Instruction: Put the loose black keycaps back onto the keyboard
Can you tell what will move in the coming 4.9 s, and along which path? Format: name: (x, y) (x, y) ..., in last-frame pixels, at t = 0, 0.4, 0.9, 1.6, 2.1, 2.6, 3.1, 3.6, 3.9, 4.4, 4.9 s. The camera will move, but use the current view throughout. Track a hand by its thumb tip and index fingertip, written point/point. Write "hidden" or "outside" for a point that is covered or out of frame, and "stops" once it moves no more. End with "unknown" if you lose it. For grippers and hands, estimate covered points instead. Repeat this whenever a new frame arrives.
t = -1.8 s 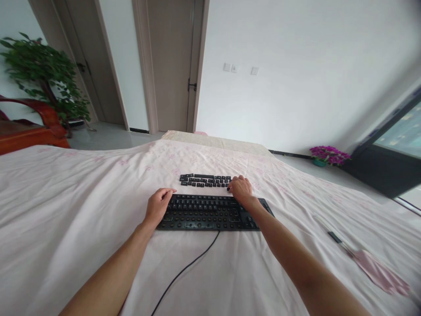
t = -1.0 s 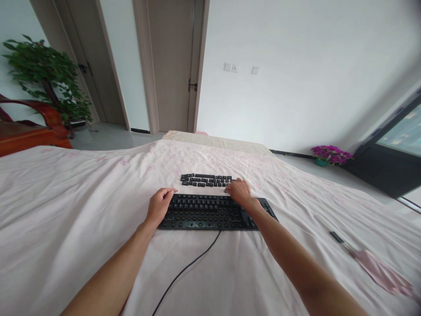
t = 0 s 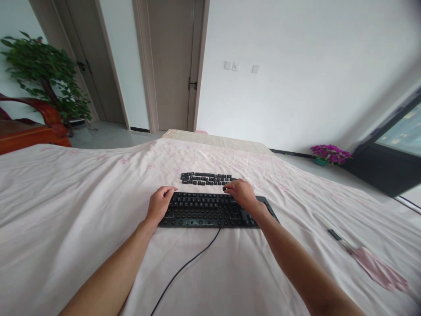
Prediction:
small black keycap: (224, 189) (222, 206) (221, 206) (221, 206) (221, 205) hidden hidden hidden hidden hidden hidden
small black keycap: hidden (233, 188) (233, 188) (233, 188) (233, 188) (234, 188) (233, 189) (229, 190) (227, 205) stops
right hand: (227, 190)/(224, 189) (224, 206)/(223, 208) (223, 207)/(224, 209) (224, 208)/(221, 209) (228, 210)/(222, 208) (235, 186)/(235, 188) (234, 188)/(234, 188) (231, 191)/(229, 190) (228, 206)/(226, 204) (228, 206)/(225, 206) (231, 210)/(224, 207)

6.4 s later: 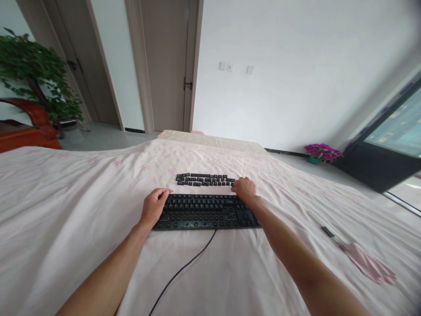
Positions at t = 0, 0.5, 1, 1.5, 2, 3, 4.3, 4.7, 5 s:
small black keycap: (233, 189) (231, 191) (231, 190) (228, 206) (227, 206) (226, 208) hidden hidden hidden
large black Enter keycap: (238, 187) (238, 187) (238, 187) (238, 187) (238, 187) (238, 187) (240, 182) (236, 195) (238, 196)
right hand: (234, 188)/(235, 188) (232, 192)/(232, 189) (232, 191)/(231, 189) (228, 206)/(227, 205) (227, 207)/(228, 209) (231, 212)/(225, 209) (242, 186)/(240, 182) (239, 200)/(232, 196) (242, 200)/(234, 197)

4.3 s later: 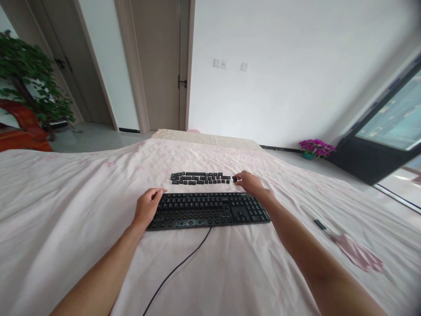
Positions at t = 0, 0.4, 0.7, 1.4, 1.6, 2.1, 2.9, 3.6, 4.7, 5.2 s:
large black Enter keycap: (235, 179) (229, 193) (232, 193) (230, 205) (231, 206) (229, 207) (228, 206) hidden hidden hidden
right hand: (237, 183)/(234, 179) (233, 197)/(226, 193) (235, 197)/(228, 194) (232, 209)/(227, 202) (232, 210)/(228, 203) (231, 210)/(226, 205) (236, 214)/(225, 205) (256, 202)/(247, 194) (268, 198)/(263, 192) (266, 200)/(262, 193)

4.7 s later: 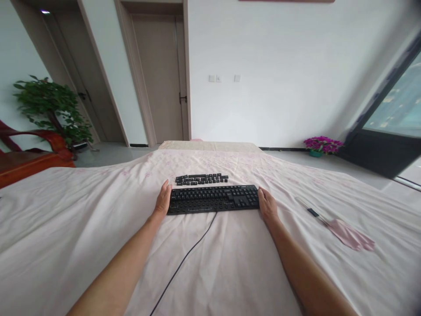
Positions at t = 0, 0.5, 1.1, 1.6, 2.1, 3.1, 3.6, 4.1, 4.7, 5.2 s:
wide black keycap: (179, 183) (179, 183) (179, 183) (179, 183) (179, 183) (178, 182) (175, 180) (172, 194) (170, 197) (168, 197)
right hand: (259, 189)/(257, 186) (258, 191)/(256, 187) (254, 193)/(253, 187) (253, 194)/(253, 188) (254, 193)/(254, 188) (179, 182)/(177, 182) (178, 182)/(174, 180) (171, 196)/(171, 192) (172, 197)/(168, 195) (171, 197)/(167, 199)

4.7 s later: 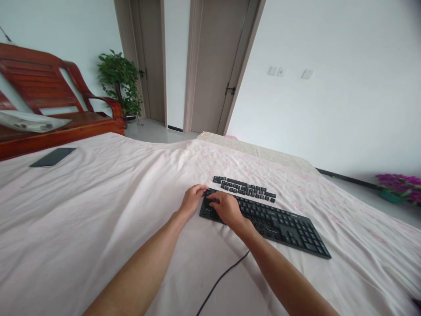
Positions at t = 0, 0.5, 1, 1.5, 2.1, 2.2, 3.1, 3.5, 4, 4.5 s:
small black keycap: (227, 188) (227, 188) (227, 188) (227, 188) (227, 188) (227, 188) (223, 185) (221, 186) (222, 185) (218, 198)
right hand: (213, 203)/(208, 198) (211, 202)/(205, 202) (209, 202)/(206, 205) (209, 202)/(207, 206) (222, 203)/(210, 199) (230, 199)/(218, 192) (224, 185)/(224, 185) (224, 185)/(222, 187) (225, 184)/(222, 186) (221, 198)/(219, 195)

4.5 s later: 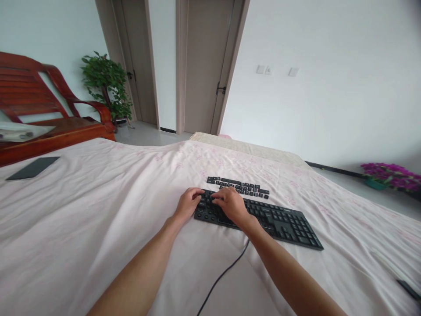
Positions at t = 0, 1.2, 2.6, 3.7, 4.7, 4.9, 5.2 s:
small black keycap: (224, 190) (224, 190) (224, 188) (219, 188) (215, 207) stops
right hand: (215, 199)/(212, 196) (209, 207)/(209, 208) (226, 186)/(225, 187) (220, 189)/(219, 188) (215, 207)/(214, 206) stops

